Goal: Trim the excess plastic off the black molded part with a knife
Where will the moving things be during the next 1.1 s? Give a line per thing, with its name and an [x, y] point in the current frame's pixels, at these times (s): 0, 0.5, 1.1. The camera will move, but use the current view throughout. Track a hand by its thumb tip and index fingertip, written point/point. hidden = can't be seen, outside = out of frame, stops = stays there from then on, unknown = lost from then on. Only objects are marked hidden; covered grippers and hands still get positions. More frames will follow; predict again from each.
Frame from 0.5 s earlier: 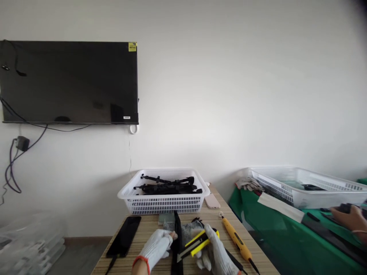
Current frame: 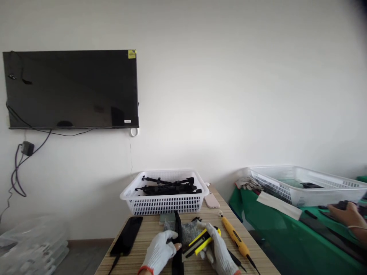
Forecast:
left hand: [176, 247]/[176, 238] [176, 244]/[176, 237] [171, 242]/[172, 232]
right hand: [205, 223]/[197, 229] [208, 222]/[205, 238] [197, 229]/[199, 235]

